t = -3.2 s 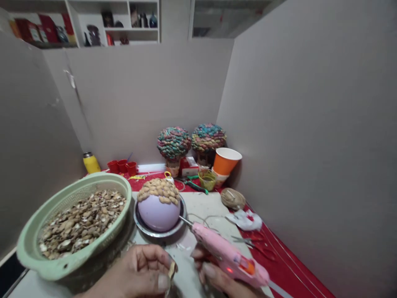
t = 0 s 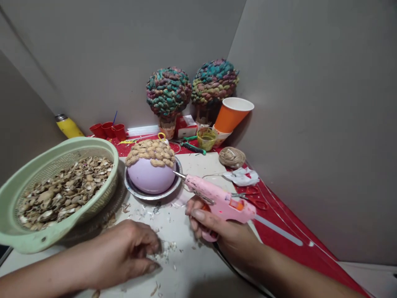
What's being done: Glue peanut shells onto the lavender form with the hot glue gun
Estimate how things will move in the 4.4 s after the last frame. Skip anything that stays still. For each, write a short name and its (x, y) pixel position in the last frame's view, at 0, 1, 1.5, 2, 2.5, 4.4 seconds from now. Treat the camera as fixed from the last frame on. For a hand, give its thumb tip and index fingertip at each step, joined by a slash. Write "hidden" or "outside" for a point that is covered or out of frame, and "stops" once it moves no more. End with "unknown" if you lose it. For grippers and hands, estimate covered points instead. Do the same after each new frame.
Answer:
pink hot glue gun: (220, 201) (219, 230) (246, 202) (223, 209) (211, 211) (221, 219)
peanut shell: hidden hidden (146, 271) (161, 252) (178, 224) (178, 222)
left hand: (156, 264)/(150, 264) (180, 216)/(174, 220) (139, 270)/(145, 261) (161, 260)/(163, 258) (185, 231)/(184, 226) (177, 222)/(171, 209)
right hand: (195, 211)/(190, 215) (195, 247)/(192, 240) (218, 203)/(206, 192) (198, 219)/(190, 217) (191, 223)/(193, 226) (191, 220)/(183, 214)

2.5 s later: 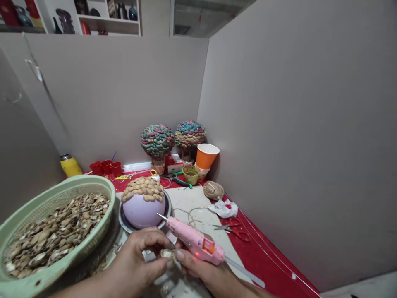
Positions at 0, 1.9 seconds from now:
pink hot glue gun: (194, 241) (200, 247)
left hand: (173, 261)/(173, 257) (166, 249)/(162, 241)
right hand: (178, 252)/(182, 259) (177, 248)/(173, 245)

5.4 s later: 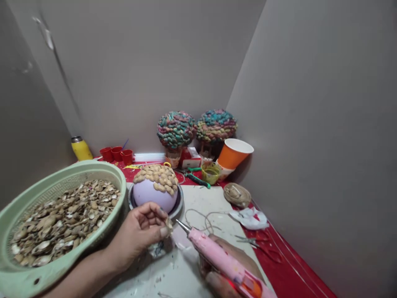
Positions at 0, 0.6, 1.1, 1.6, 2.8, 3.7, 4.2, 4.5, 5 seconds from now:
pink hot glue gun: (228, 266) (213, 269) hidden hidden (214, 264) (216, 265) (215, 266) stops
peanut shell: (169, 226) (169, 230) (170, 227) (169, 229) (169, 226) (167, 222) (166, 220) (165, 219) (169, 225)
left hand: (170, 230)/(163, 220) (170, 235)/(163, 223) (172, 234)/(164, 222) (171, 235)/(164, 223) (170, 231)/(162, 210) (167, 225)/(158, 205) (164, 222)/(154, 203) (163, 220)/(154, 202) (168, 227)/(159, 207)
right hand: (201, 273)/(198, 262) (204, 280)/(207, 275) unknown

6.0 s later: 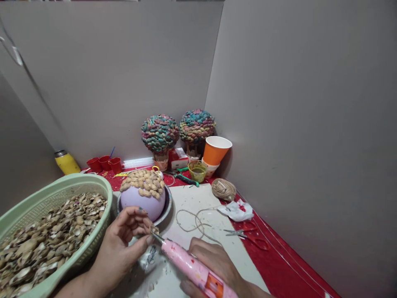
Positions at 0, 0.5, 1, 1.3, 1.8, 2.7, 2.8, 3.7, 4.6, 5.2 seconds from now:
pink hot glue gun: (195, 270) (196, 268) (196, 268) (196, 268) (195, 266) (196, 232) (192, 225) (191, 235) stops
peanut shell: (154, 232) (153, 228) (151, 227) (151, 226) (148, 225) (156, 248) (158, 261) hidden hidden hidden
lavender ball partly covered in shells: (143, 194) (143, 194) (143, 194) (143, 194) (143, 194) (143, 194) (143, 194) (143, 194) (145, 202) (146, 200)
left hand: (151, 234)/(143, 216) (150, 231)/(142, 216) (149, 229)/(139, 214) (148, 229)/(138, 214) (146, 227)/(136, 212) (153, 250)/(142, 227) (156, 264)/(144, 235) (116, 202)/(118, 205) (131, 199)/(140, 202) (135, 198)/(141, 201)
right hand: (184, 274)/(195, 283) (187, 275)/(195, 278) (183, 273)/(196, 278) (182, 266)/(193, 275) (184, 269)/(195, 277) (185, 235)/(196, 244) (185, 229)/(194, 234) (159, 179)/(159, 185) (141, 173)/(135, 175) (143, 174)/(136, 175)

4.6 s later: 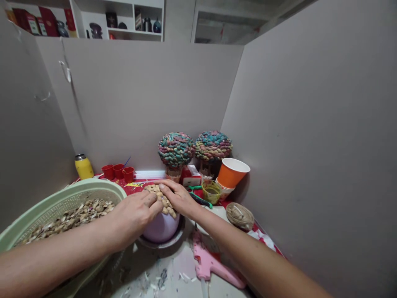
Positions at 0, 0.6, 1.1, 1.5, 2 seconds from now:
right hand: (160, 185)/(153, 186) (162, 186)/(154, 186) (164, 187)/(156, 186) (165, 188)/(160, 185) (166, 208)/(163, 210)

